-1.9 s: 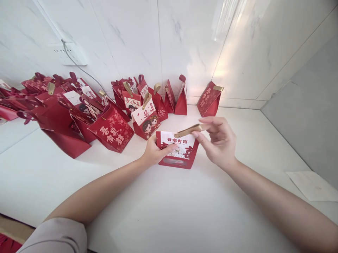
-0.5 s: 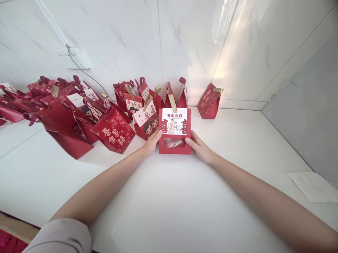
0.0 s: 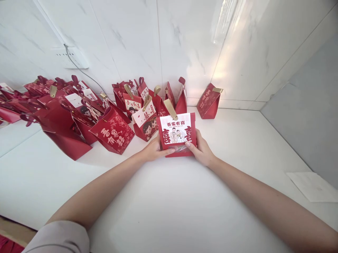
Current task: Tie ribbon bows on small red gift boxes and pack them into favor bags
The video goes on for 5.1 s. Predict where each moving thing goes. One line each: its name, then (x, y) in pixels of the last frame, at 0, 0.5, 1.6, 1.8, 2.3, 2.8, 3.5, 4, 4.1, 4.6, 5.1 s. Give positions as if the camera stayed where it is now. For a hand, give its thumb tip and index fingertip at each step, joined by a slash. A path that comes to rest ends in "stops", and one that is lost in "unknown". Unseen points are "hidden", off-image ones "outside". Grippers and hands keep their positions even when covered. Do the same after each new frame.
red triangular favor box with white couple card and gold loop: (177, 135) (182, 129) (178, 131) (176, 132) (175, 131) (175, 130) (173, 132) (179, 134) (179, 133) (182, 131) (183, 131)
left hand: (174, 153)/(177, 135) (167, 136)/(164, 121) (168, 144)/(178, 130) (168, 144)/(177, 128) (164, 136)/(172, 128) (163, 132)/(164, 122) (159, 126)/(166, 126) (159, 129)/(173, 137) (162, 131)/(172, 135) (160, 129)/(167, 128) (161, 131)/(168, 129)
right hand: (187, 142)/(188, 127) (184, 154)/(198, 123) (182, 144)/(181, 127) (183, 144)/(183, 126) (185, 140)/(186, 125) (186, 138)/(186, 125) (180, 149)/(190, 123) (186, 140)/(187, 125) (185, 140)/(187, 125) (185, 137)/(185, 128) (186, 136)/(186, 127)

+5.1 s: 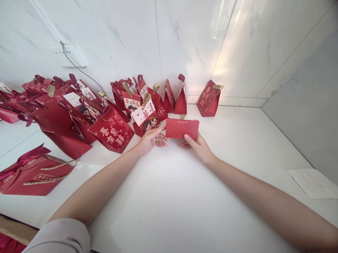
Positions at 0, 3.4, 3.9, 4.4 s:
small red gift box with ribbon bow and gold cord handles: (33, 173) (33, 173) (33, 173) (48, 178)
left hand: (161, 129)/(167, 127) outside unknown
right hand: (186, 134)/(186, 125) (186, 163)/(180, 166) (184, 162)/(178, 166) (183, 160)/(177, 166)

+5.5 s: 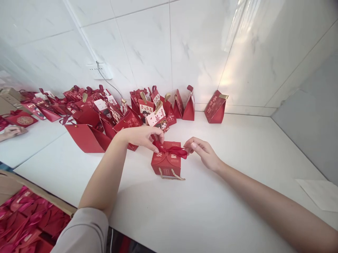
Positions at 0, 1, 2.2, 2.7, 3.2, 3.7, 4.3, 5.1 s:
small red gift box with ribbon bow and gold cord handles: (167, 159) (187, 166) stops
left hand: (159, 152)/(163, 144) (171, 162)/(169, 158) (175, 159)/(173, 161) (175, 161)/(166, 153) (179, 150)/(186, 156) (191, 162)/(188, 160) (191, 164)/(188, 161) (175, 155)/(177, 150)
right hand: (190, 144)/(186, 149) (202, 139)/(210, 149) (204, 165)/(216, 174) (201, 156)/(199, 154) (198, 157)/(205, 163) (201, 159)/(211, 165) (196, 146)/(198, 152) (206, 141)/(207, 145)

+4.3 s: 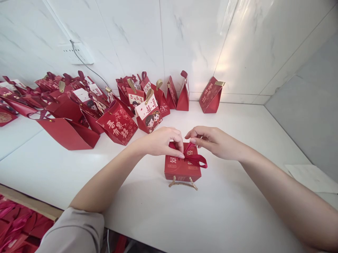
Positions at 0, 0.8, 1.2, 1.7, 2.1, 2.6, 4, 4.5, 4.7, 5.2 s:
small red gift box with ribbon bow and gold cord handles: (182, 162) (183, 161) (183, 161) (181, 161) (182, 160) (180, 153) (179, 153) (177, 152) (177, 152) (173, 152)
left hand: (185, 159)/(182, 156) (168, 150)/(170, 144) (174, 151)/(171, 149) (178, 141)/(173, 145) (173, 145)/(173, 147) (174, 133)/(163, 139) (169, 142)/(171, 139) (173, 146)/(166, 145) (175, 145)/(166, 149) (178, 144)/(156, 144)
right hand: (190, 139)/(193, 145) (201, 133)/(202, 137) (199, 146)/(202, 153) (207, 165)/(205, 167) (204, 162)/(206, 170) (201, 157)/(212, 162) (190, 149)/(184, 148) (187, 158)/(181, 157) (178, 165)/(174, 162) (179, 166)/(169, 166)

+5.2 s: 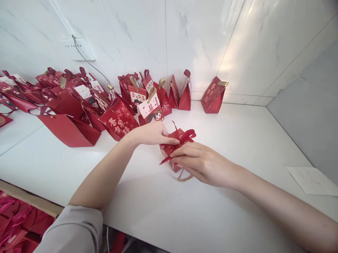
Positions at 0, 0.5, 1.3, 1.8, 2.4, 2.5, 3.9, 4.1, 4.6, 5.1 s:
small red gift box with ribbon bow and gold cord handles: (175, 151) (179, 151) (182, 155) (184, 157) (186, 150) (184, 145) (186, 150) stops
left hand: (181, 143)/(158, 143) (183, 146)/(161, 144) (173, 150)/(166, 154) (169, 156)/(168, 156) (174, 139)/(182, 133) (168, 138)/(175, 132) (178, 139)/(166, 143) (177, 140)/(164, 143) (177, 142)/(163, 143) (176, 146)/(165, 147)
right hand: (181, 165)/(171, 165) (183, 177)/(178, 185) (192, 147)/(192, 149) (195, 153)/(200, 158) (195, 150)/(206, 152) (194, 145)/(201, 148) (192, 141)/(201, 148) (192, 139)/(203, 146) (194, 140)/(207, 146) (195, 143)/(207, 147)

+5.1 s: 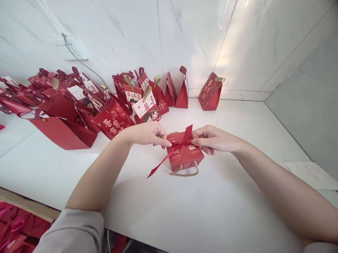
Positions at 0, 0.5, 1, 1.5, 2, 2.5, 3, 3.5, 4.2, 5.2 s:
small red gift box with ribbon bow and gold cord handles: (185, 151) (181, 153) (179, 155) (180, 154) stops
left hand: (172, 146)/(161, 148) (176, 140)/(153, 142) (176, 158)/(153, 142) (171, 142)/(167, 137) (177, 150)/(176, 149) (176, 149)/(176, 148) (166, 148)/(164, 145) (170, 147)/(159, 149) (182, 139)/(172, 138) (177, 155)/(178, 147)
right hand: (192, 143)/(204, 146) (191, 144)/(203, 151) (191, 147)/(199, 154) (191, 146)/(201, 153) (188, 145)/(199, 152) (192, 145)/(200, 151) (196, 143)/(200, 148) (194, 143)/(204, 149) (194, 151)/(207, 155) (198, 144)/(201, 148)

